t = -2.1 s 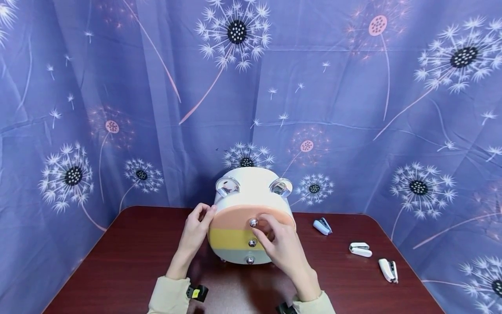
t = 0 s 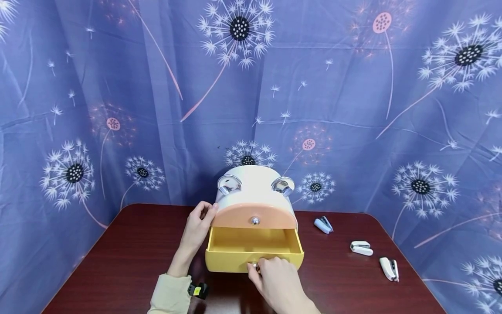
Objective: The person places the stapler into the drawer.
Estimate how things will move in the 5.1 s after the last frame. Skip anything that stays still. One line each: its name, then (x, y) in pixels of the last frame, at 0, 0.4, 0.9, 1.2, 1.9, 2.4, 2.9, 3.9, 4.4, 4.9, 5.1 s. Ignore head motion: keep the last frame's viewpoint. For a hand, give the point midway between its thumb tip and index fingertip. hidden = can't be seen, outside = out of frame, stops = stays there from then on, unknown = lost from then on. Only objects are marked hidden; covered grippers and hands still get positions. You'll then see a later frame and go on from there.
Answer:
yellow drawer: (254, 250) (255, 255) (254, 257) (255, 260) stops
white mini stapler: (389, 269) (389, 269) (389, 269) (389, 269) (389, 269) (389, 269) (389, 269) (388, 267) (387, 267) (388, 264) (385, 256)
right hand: (258, 272) (259, 279) (259, 284) (261, 289) (290, 277) (343, 226) (376, 226) unknown

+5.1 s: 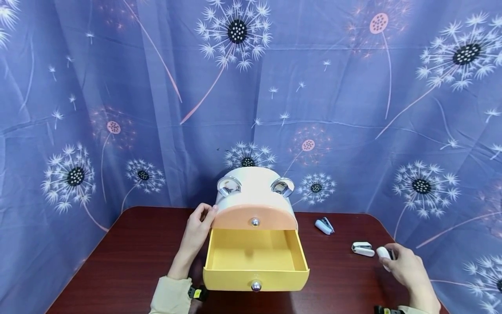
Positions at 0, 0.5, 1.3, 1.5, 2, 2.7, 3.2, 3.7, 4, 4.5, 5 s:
white mini stapler: (386, 256) (375, 239) (339, 235) (326, 235) (278, 238) (250, 249) (233, 256) (229, 258) (227, 259) (224, 261) (231, 258)
right hand: (386, 252) (373, 235) (334, 232) (322, 233) (277, 241) (244, 260) (236, 256) (227, 263) (225, 264) (232, 265) (247, 255)

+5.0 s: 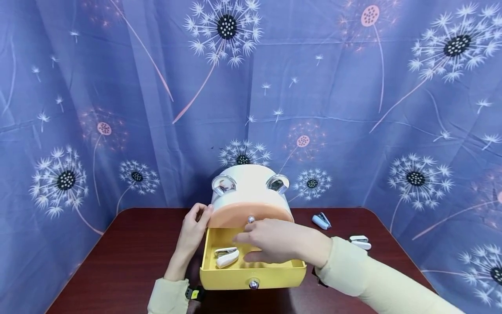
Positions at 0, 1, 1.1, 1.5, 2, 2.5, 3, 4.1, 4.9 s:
white mini stapler: (360, 242) (360, 242) (360, 242) (360, 242) (360, 242) (355, 240) (355, 241) (344, 223) (320, 221)
right hand: (243, 254) (334, 217) (339, 218) (355, 220) (355, 231) (351, 239) (355, 242) (340, 225) (314, 224)

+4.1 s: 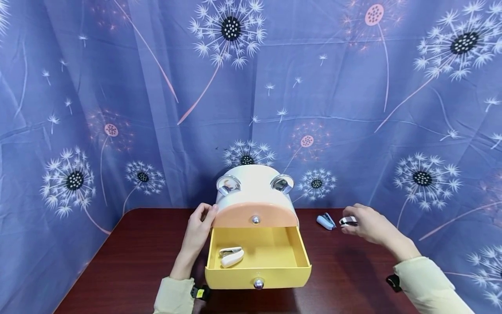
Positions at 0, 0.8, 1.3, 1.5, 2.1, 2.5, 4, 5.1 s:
white mini stapler: (349, 222) (324, 221) (293, 233) (279, 242) (260, 254) stops
right hand: (345, 225) (319, 224) (291, 238) (278, 246) (263, 256) (259, 260) (260, 260) (325, 208)

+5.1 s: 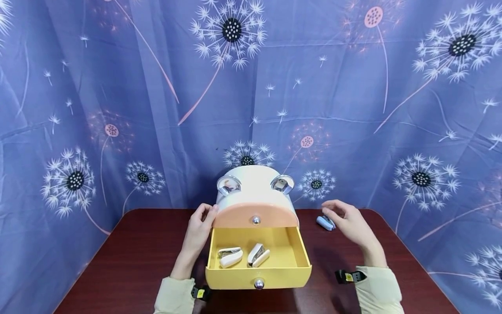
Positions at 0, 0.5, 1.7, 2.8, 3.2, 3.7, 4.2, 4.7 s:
light blue mini stapler: (325, 222) (325, 222) (323, 221) (331, 218) (326, 227) (303, 237) (280, 247) (278, 256)
right hand: (325, 209) (325, 203) (325, 221) (329, 219) (322, 226) (299, 237) (278, 248) (279, 258)

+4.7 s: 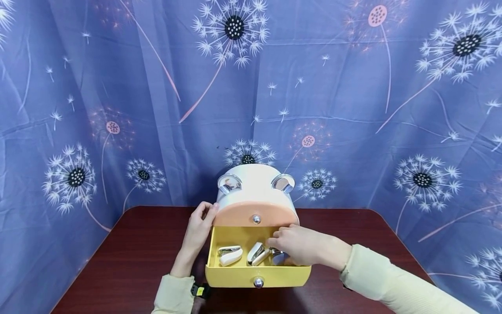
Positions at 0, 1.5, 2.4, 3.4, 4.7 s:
yellow drawer: (257, 259) (257, 259) (258, 258) (257, 249) (249, 237)
right hand: (279, 257) (264, 259) (255, 290) (256, 265) (254, 241)

